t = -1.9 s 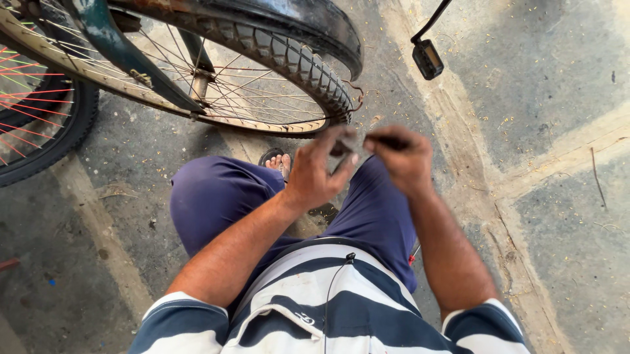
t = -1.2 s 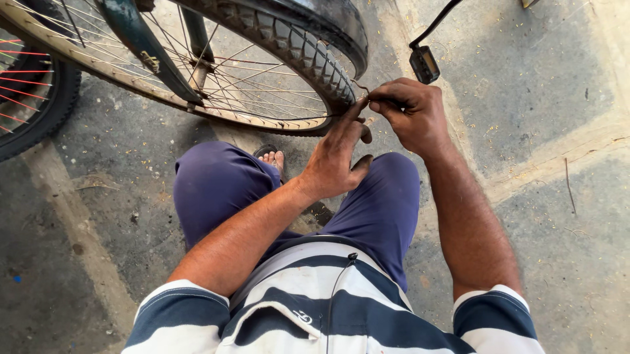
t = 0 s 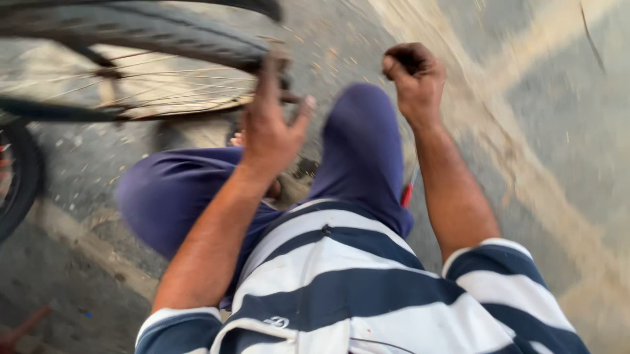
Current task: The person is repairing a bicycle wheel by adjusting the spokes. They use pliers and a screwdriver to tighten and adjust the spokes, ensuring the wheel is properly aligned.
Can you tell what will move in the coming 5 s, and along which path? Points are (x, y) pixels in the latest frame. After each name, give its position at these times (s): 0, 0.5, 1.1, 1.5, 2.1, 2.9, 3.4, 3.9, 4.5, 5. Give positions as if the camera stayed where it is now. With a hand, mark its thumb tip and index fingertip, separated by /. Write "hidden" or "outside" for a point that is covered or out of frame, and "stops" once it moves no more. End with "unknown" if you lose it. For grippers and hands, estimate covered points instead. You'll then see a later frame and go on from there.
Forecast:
red-handled screwdriver: (408, 193) (423, 168) (425, 122) (359, 69) (355, 68) (354, 57) (340, 57) (332, 62) (431, 102) hidden
bent wire mudguard stay: (278, 51) (279, 71) (291, 63) (289, 57) (293, 62) (290, 59) (294, 61) (289, 63) (274, 64) (268, 67)
left hand: (314, 95)/(276, 44) (309, 98)/(279, 67) (293, 74)/(293, 62) (294, 70)/(295, 58) (297, 70)/(298, 55) (298, 66)/(296, 49) (300, 69)/(298, 52) (294, 70)/(294, 56) (284, 89)/(269, 64) (288, 98)/(267, 70)
right hand: (382, 59)/(384, 55) (391, 162)/(398, 156) (414, 121)/(418, 115) (373, 84)/(367, 57) (363, 75)/(363, 62) (354, 71)/(386, 47) (349, 62)/(389, 58) (342, 63)/(372, 64) (422, 100)/(437, 110) (413, 176)/(426, 163)

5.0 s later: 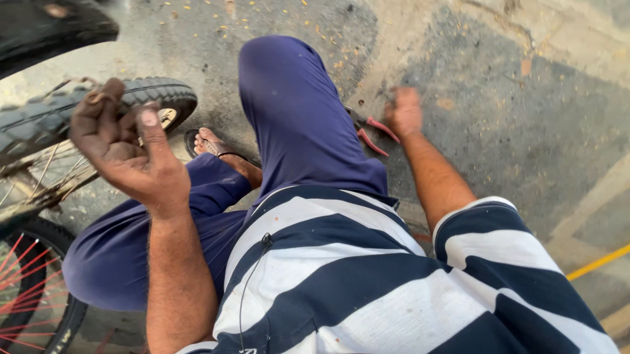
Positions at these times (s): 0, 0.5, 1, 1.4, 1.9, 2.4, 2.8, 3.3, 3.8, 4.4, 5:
bent wire mudguard stay: (96, 94) (113, 74) (114, 79) (117, 86) (119, 83) (117, 79) (88, 69) (96, 70) (96, 68) (103, 65) (107, 72)
left hand: (146, 112)/(95, 99) (163, 98)/(98, 66) (170, 108)/(112, 85) (171, 113)/(116, 93) (180, 116)/(112, 86) (179, 115)/(112, 81) (159, 109)/(78, 66) (154, 105)/(88, 67) (164, 106)/(96, 68) (165, 108)/(101, 68) (152, 103)/(94, 70)
right hand: (379, 97)/(387, 74) (336, 106)/(343, 95) (375, 100)/(369, 84) (403, 82)/(405, 72) (334, 84)/(332, 75) (305, 100)/(309, 92) (256, 21)/(253, 7) (119, 73)/(107, 63) (110, 72)/(103, 64) (108, 68)/(130, 59) (138, 40)/(140, 32)

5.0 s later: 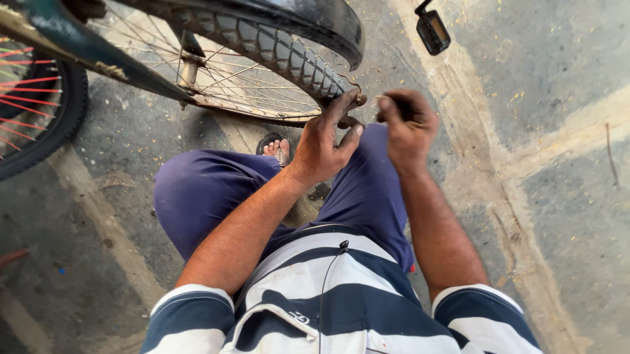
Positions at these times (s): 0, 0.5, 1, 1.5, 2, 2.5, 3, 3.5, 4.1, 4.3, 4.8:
red-handled screwdriver: (412, 267) (412, 267) (405, 247) (439, 147) (413, 113) (401, 113) (407, 113) (408, 102) (440, 131) (448, 186) (428, 209)
bent wire mudguard stay: (359, 96) (357, 97) (350, 97) (357, 95) (357, 91) (356, 95) (355, 94) (358, 92) (347, 88) (344, 91) (341, 96)
left hand: (357, 127)/(356, 90) (357, 104)/(358, 102) (349, 111)/(356, 99) (356, 105)/(360, 93) (358, 101)/(359, 90) (358, 103)/(360, 96) (359, 103)/(360, 93) (359, 99)/(360, 92) (349, 109)/(348, 89) (349, 117)/(343, 92) (349, 126)/(341, 97)
right hand: (383, 97)/(386, 94) (417, 190)/(421, 188) (407, 239)/(412, 245) (432, 155)/(437, 147) (413, 128)/(422, 109) (404, 118)/(409, 129) (398, 121)/(428, 121) (417, 97)/(437, 101) (419, 141)/(439, 143) (427, 185)/(439, 189) (409, 204)/(410, 198)

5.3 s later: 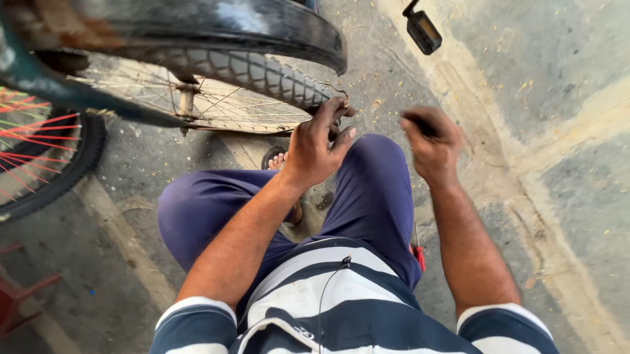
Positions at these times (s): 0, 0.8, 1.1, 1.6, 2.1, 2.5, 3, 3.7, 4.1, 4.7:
bent wire mudguard stay: (345, 99) (346, 97) (347, 96) (345, 93) (345, 92) (344, 96) (333, 132) (331, 129) (325, 140) (314, 114)
left hand: (352, 131)/(343, 97) (351, 130)/(343, 95) (352, 132)/(345, 94) (349, 136)/(343, 94) (348, 132)/(343, 92) (348, 119)/(341, 91) (335, 149)/(333, 131) (342, 144)/(329, 123) (327, 143)/(324, 128) (319, 141)/(327, 126)
right hand: (401, 120)/(405, 114) (355, 107)/(353, 99) (355, 104)/(355, 100) (352, 93)/(362, 106) (351, 100)/(355, 96) (353, 100)/(354, 97) (339, 146)/(340, 136) (398, 143)/(404, 140) (405, 237)/(429, 230) (399, 237)/(421, 238)

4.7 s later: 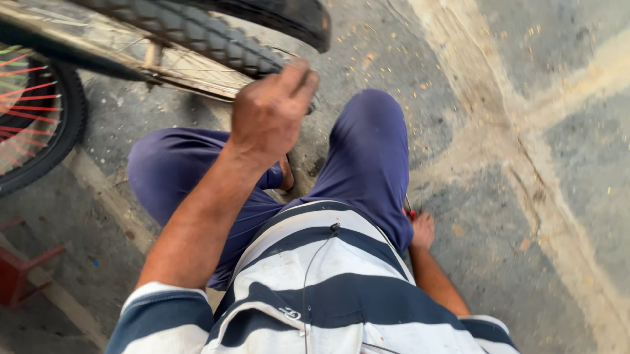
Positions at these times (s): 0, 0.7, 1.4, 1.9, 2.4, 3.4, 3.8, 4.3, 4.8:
red-handled screwdriver: (411, 212) (428, 147) (328, 94) (287, 88) (299, 67) (320, 93) (322, 84) (319, 75) (313, 76)
bent wire mudguard stay: (298, 61) (319, 65) (313, 66) (318, 66) (320, 68) (324, 73) (324, 73) (323, 76) (325, 79)
left hand: (306, 93)/(314, 75) (331, 68)/(324, 65) (313, 85)/(307, 102) (327, 83)/(325, 78) (320, 79)/(326, 94) (325, 79)/(329, 95) (325, 82)/(329, 94) (323, 87)/(329, 95) (325, 88)/(330, 95)
right hand: (398, 202)/(421, 203) (422, 133)/(430, 132) (391, 103)/(387, 74) (382, 91)/(376, 69) (369, 71)/(411, 50) (370, 97)/(397, 98) (371, 92)/(393, 83) (361, 91)/(405, 87) (365, 94)/(400, 99)

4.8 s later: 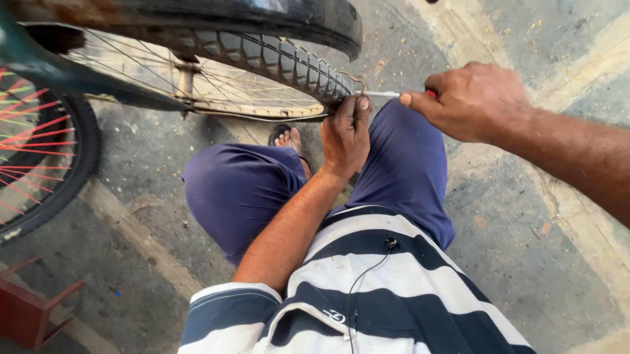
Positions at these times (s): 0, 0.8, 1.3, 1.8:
red-handled screwdriver: (404, 95) (412, 95) (409, 101) (397, 82)
bent wire mudguard stay: (362, 90) (358, 87) (355, 90) (348, 77)
left hand: (365, 99)/(366, 105) (358, 96)/(365, 104) (355, 101)/(361, 108) (350, 78)/(359, 86)
right hand: (407, 102)/(436, 102) (403, 108)/(446, 99) (397, 118)/(427, 114) (388, 109)/(408, 97)

